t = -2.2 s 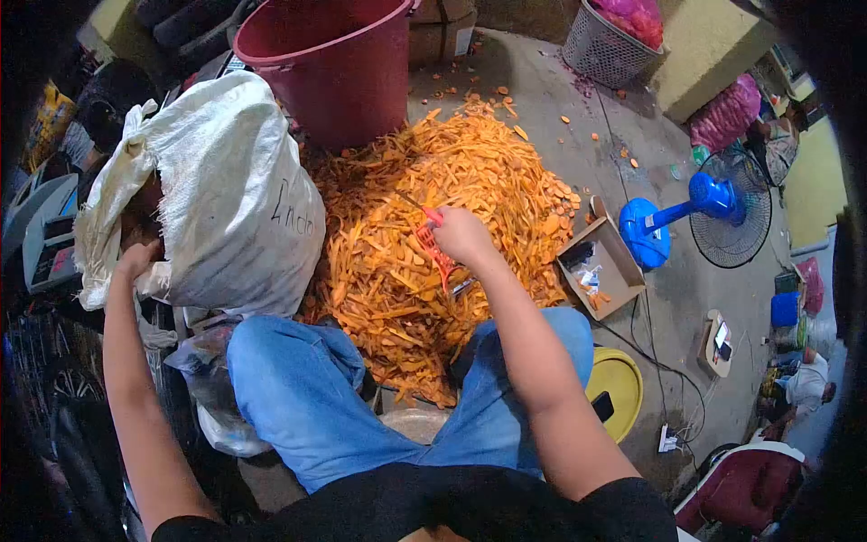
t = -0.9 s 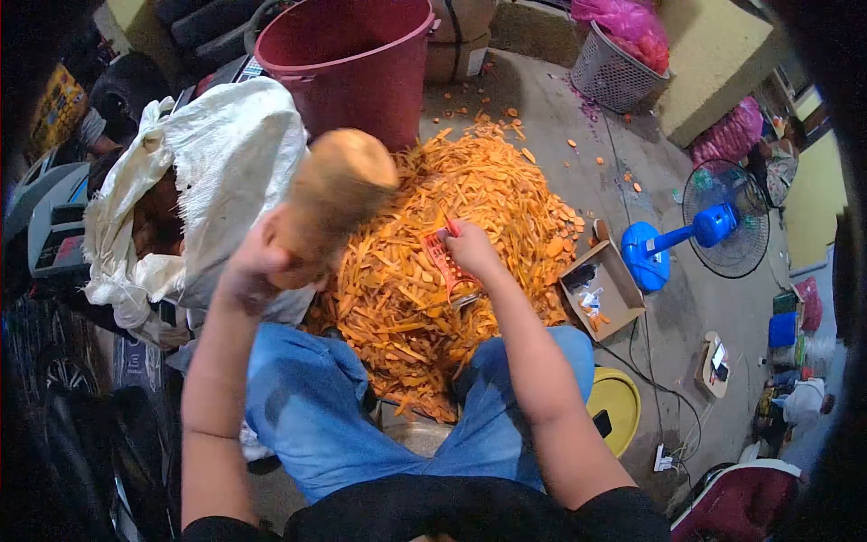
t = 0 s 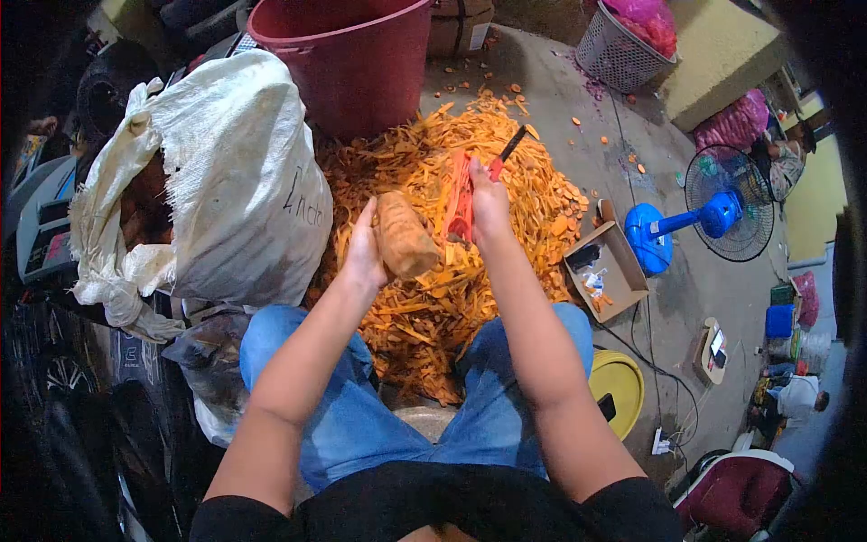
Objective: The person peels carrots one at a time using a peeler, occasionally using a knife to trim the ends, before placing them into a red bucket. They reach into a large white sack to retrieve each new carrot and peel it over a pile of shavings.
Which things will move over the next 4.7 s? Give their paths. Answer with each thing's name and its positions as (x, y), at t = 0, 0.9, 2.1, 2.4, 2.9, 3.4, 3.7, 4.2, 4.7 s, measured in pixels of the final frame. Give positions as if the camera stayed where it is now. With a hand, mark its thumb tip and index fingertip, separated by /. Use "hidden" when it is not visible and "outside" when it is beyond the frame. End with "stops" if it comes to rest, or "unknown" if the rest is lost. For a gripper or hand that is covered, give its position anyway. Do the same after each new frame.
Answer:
large carrot: (404, 236) (411, 233) (405, 222) (412, 229) (450, 274) (417, 244) (429, 252) (438, 263) (443, 272)
orange-red plastic peeler: (461, 198) (428, 200) (455, 194) (434, 212) (514, 183) (435, 212) (503, 179) (519, 175) (517, 174)
red-handled knife: (503, 157) (473, 150) (508, 151) (478, 161) (562, 167) (476, 176) (556, 158) (569, 166) (555, 169)
left hand: (374, 199)/(410, 206) (396, 200)/(424, 197) (389, 193)/(416, 196) (402, 197)/(431, 197) (446, 231)/(469, 252) (412, 204)/(439, 216) (425, 216)/(451, 231) (438, 222)/(460, 241) (443, 231)/(462, 256)
right hand: (477, 159)/(461, 167) (448, 156)/(444, 176) (476, 154)/(469, 181) (453, 168)/(447, 189) (542, 160)/(526, 178) (469, 165)/(462, 180) (529, 155)/(517, 163) (545, 160)/(531, 172) (541, 156)/(532, 168)

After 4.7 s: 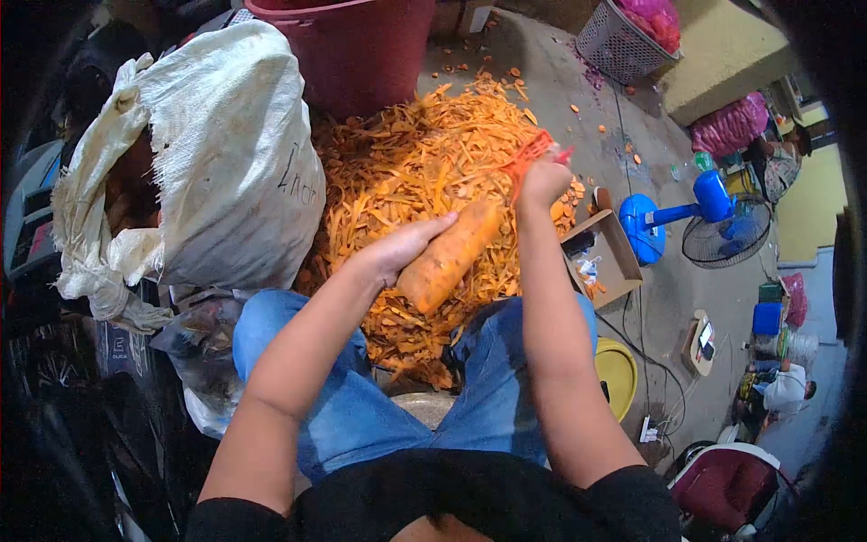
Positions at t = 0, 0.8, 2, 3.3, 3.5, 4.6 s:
large carrot: (451, 256) (422, 216) (449, 252) (426, 226) (416, 223) (434, 226)
orange-red plastic peeler: (526, 159) (441, 197) (513, 160) (472, 170) (435, 198) (510, 162)
red-handled knife: (565, 156) (492, 155) (546, 149) (532, 138) (480, 155) (567, 145)
left hand: (453, 214)/(470, 240) (410, 185)/(437, 187) (444, 214)/(462, 232) (418, 187)/(445, 202) (413, 186)/(440, 196) (427, 192)/(455, 209)
right hand: (552, 142)/(541, 153) (467, 155)/(458, 174) (541, 139)/(528, 149) (502, 135)/(490, 148) (465, 154)/(460, 168) (540, 139)/(525, 149)

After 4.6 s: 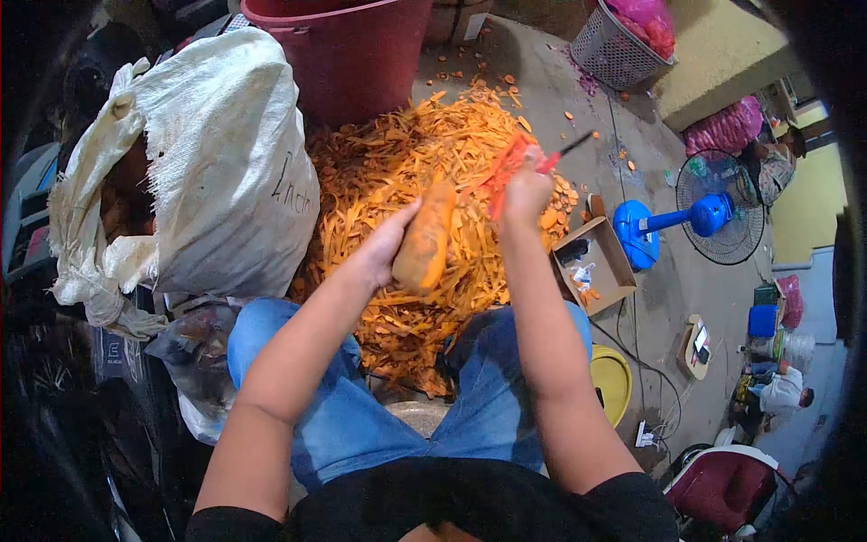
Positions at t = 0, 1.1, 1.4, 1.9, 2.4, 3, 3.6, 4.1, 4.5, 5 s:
large carrot: (427, 236) (449, 268) (411, 230) (423, 237) (444, 259) (430, 241) (423, 230) (422, 230) (442, 257) (419, 226)
orange-red plastic peeler: (503, 172) (520, 164) (431, 204) (480, 174) (519, 163) (510, 167) (467, 181) (479, 173) (532, 164) (472, 195)
red-handled knife: (559, 154) (558, 158) (481, 167) (540, 151) (570, 150) (565, 151) (521, 157) (540, 153) (580, 158) (523, 166)
left hand: (419, 202)/(447, 218) (446, 218)/(466, 237) (410, 189)/(440, 204) (417, 199)/(445, 214) (446, 217)/(468, 242) (426, 206)/(448, 222) (421, 199)/(447, 215) (415, 199)/(441, 215) (433, 214)/(457, 235) (409, 197)/(434, 208)
right hand: (533, 149)/(518, 158) (545, 145)/(532, 150) (460, 165)/(457, 175) (517, 146)/(505, 154) (550, 146)/(537, 151) (540, 146)/(529, 154) (497, 156)/(489, 165) (510, 150)/(500, 154) (556, 147)/(545, 156) (500, 161)/(488, 186)

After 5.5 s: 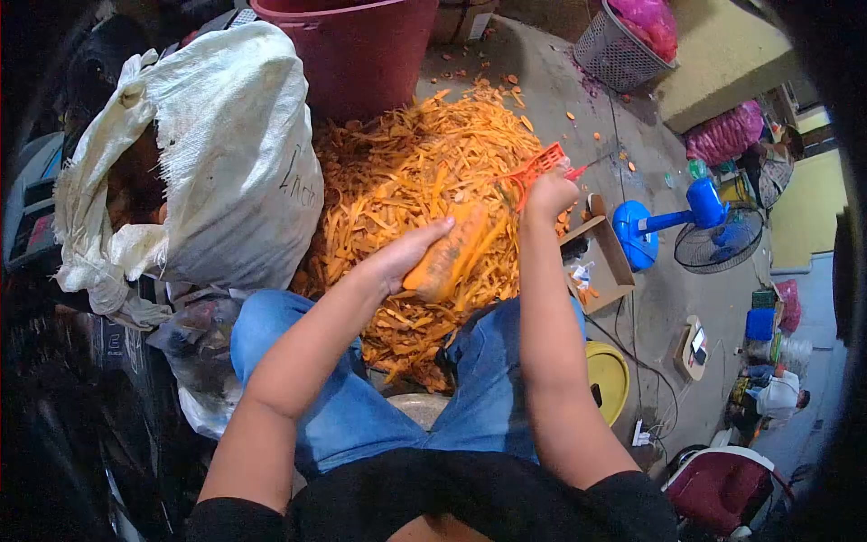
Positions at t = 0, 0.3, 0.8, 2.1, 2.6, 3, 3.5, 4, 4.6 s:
large carrot: (448, 252) (427, 234) (423, 215) (417, 204) (422, 212) (442, 235) (427, 222) (427, 215) (418, 206)
orange-red plastic peeler: (535, 169) (459, 184) (440, 200) (446, 190) (439, 198) (519, 166) (444, 181) (501, 163) (448, 184)
red-handled knife: (585, 168) (502, 164) (482, 166) (498, 151) (485, 158) (569, 160) (485, 156) (564, 140) (505, 145)
left hand: (447, 214)/(466, 229) (430, 202)/(450, 220) (418, 188)/(445, 197) (411, 182)/(436, 192) (414, 184)/(439, 195) (441, 209)/(459, 228) (422, 189)/(446, 202) (424, 188)/(445, 204) (409, 177)/(437, 186)
right hand: (560, 165)/(548, 169) (491, 157)/(482, 168) (467, 161)/(463, 179) (468, 154)/(457, 173) (463, 160)/(456, 181) (545, 151)/(533, 160) (480, 146)/(473, 162) (532, 135)/(519, 146) (478, 143)/(465, 160)

